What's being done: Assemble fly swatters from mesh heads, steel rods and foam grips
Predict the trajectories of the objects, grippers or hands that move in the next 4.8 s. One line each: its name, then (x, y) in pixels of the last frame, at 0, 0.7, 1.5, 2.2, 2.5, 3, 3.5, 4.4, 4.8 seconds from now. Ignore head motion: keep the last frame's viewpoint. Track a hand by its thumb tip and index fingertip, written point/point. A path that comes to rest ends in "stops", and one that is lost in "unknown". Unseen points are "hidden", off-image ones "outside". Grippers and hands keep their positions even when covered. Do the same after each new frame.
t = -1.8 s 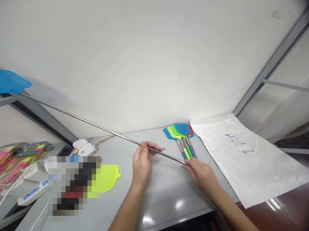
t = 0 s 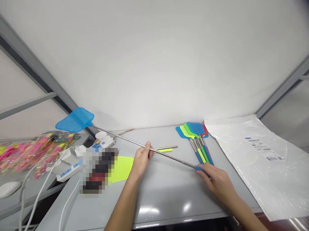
blue telescopic fly swatter: (77, 120) (84, 130) (103, 152) (139, 154) (140, 155) (148, 147) (194, 124) (193, 127) (191, 128)
left hand: (151, 143)/(150, 158) (171, 155)/(167, 170) (159, 159)/(156, 173) (142, 160)/(154, 163) (144, 157)/(145, 152) (150, 149)/(156, 152) (168, 150)/(168, 152) (165, 154)/(166, 158) (147, 161)/(148, 163)
right hand: (199, 172)/(196, 169) (196, 173)/(195, 171) (192, 173)/(190, 171) (193, 173)/(191, 171) (186, 174)/(185, 172) (180, 173)/(174, 169) (204, 144)/(204, 144) (198, 144)/(201, 146) (187, 150)/(188, 149)

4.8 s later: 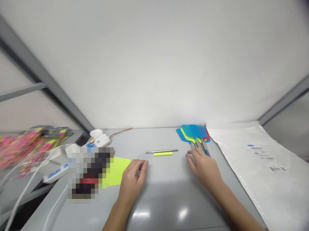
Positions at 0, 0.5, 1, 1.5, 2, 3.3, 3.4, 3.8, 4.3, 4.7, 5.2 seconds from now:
steel telescopic rod: (162, 151) (147, 158) (137, 162) (166, 150) (184, 141) (165, 152) (154, 153) (137, 154) (128, 166) (126, 172) (118, 174)
lime green foam grip: (163, 154) (156, 158) (145, 162) (171, 152) (220, 146) hidden hidden hidden (161, 136) hidden hidden
bunch of colourful fly swatters: (196, 141) (196, 141) (196, 141) (196, 141) (196, 141) (169, 147) (162, 147) (151, 148) stops
left hand: (146, 165)/(147, 168) (141, 181)/(145, 181) (137, 179)/(140, 180) (171, 161)/(171, 153) (188, 147)/(189, 147) (170, 157)/(171, 151) (161, 157)/(164, 152) (146, 157)/(148, 152) (139, 166)/(142, 175) (139, 166)/(139, 180) (134, 167)/(134, 181)
right hand: (190, 155)/(189, 154) (156, 158)/(157, 155) (146, 164)/(147, 165) (165, 151)/(159, 149) (217, 143)/(213, 147) (170, 148)/(172, 147) (163, 149)/(165, 148) (151, 148)/(157, 149) (153, 130)/(150, 140) (127, 124)/(133, 142) (124, 129)/(131, 145)

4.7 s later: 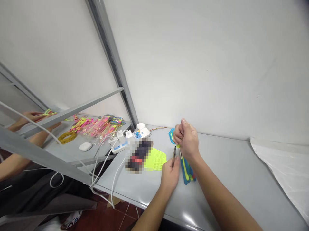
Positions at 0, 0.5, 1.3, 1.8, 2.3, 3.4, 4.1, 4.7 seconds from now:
steel telescopic rod: (174, 156) (170, 156) (142, 135) (147, 136) (203, 130) (215, 142) (217, 147) (212, 136)
left hand: (179, 157)/(177, 169) (175, 156)/(173, 167) (148, 132)/(159, 146) (153, 134)/(164, 146) (213, 140)/(215, 140) (224, 142)/(224, 151) (223, 148)/(229, 158) (219, 138)/(222, 148)
right hand: (184, 119)/(185, 134) (180, 122)/(183, 136) (159, 156)/(161, 159) (160, 159)/(166, 165) (199, 144)/(200, 149) (205, 147)/(201, 150) (205, 150)/(199, 150) (204, 154)/(201, 155)

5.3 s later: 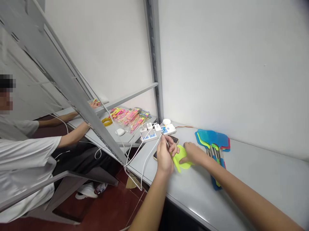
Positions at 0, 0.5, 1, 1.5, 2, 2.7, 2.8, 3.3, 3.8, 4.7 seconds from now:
steel telescopic rod: (167, 142) (220, 130) (284, 165) (282, 166) (282, 169) (281, 172) (280, 173) hidden hidden (241, 156)
lime green foam grip: (177, 166) hidden hidden hidden hidden hidden hidden hidden (272, 199) (247, 168)
lime green mesh head: (182, 157) (250, 130) outside outside outside outside outside outside (281, 137) (227, 128)
left hand: (163, 135)/(172, 142) (218, 130)/(231, 142) (293, 168)/(296, 176) (288, 168)/(289, 176) (288, 171)/(287, 180) (288, 174)/(289, 182) (285, 174)/(287, 183) (277, 174)/(279, 184) (272, 162)/(278, 175) (219, 131)/(228, 132)
right hand: (180, 162)/(184, 150) (250, 127)/(242, 131) outside outside outside outside outside/(308, 161) outside/(301, 159) (305, 159)/(289, 157) (246, 168)/(235, 166)

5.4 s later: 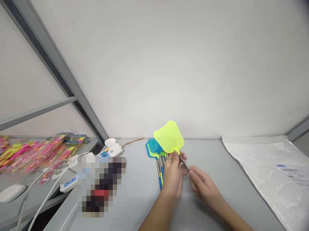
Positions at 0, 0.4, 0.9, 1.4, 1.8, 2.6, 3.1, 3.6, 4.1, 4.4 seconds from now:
steel telescopic rod: (184, 162) (184, 163) (187, 163) (170, 162) (179, 153) (163, 162) (146, 164) (147, 159) (137, 139) (133, 139)
lime green foam grip: (193, 179) (197, 180) (202, 187) (206, 206) (213, 211) outside outside (230, 227) (224, 206) (220, 196)
lime green mesh head: (169, 137) (167, 137) (172, 135) (144, 132) (159, 124) (125, 123) (93, 117) (80, 109) (53, 78) (34, 71)
left hand: (176, 152)/(182, 155) (175, 151)/(180, 155) (182, 153)/(186, 156) (156, 144)/(160, 145) (180, 153)/(186, 159) (151, 146)/(158, 150) (135, 148)/(145, 159) (130, 144)/(142, 152) (148, 146)/(158, 156) (149, 147)/(160, 154)
right hand: (189, 171)/(185, 177) (192, 170)/(189, 179) (192, 164)/(187, 175) (185, 177)/(191, 192) (187, 166)/(185, 178) (188, 189)/(198, 210) (186, 200)/(200, 224) (198, 201)/(210, 220) (200, 191)/(213, 207) (217, 198)/(228, 211)

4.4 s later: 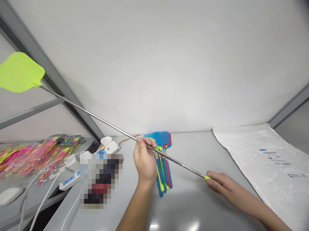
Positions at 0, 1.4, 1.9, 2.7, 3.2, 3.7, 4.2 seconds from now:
steel telescopic rod: (127, 134) (182, 165) (169, 169) (154, 160) (160, 154) (157, 156) (160, 155)
lime green foam grip: (208, 178) (215, 181) (196, 176) (162, 167) (164, 175) (161, 173) (162, 171)
lime green mesh head: (19, 73) (133, 136) (122, 136) (131, 141) (153, 136) (152, 141) (158, 140)
left hand: (142, 140)/(152, 146) (160, 149)/(173, 156) (135, 142)/(141, 140) (146, 144)/(151, 147) (152, 147)/(157, 148) (146, 149)/(151, 151) (149, 178)/(147, 165)

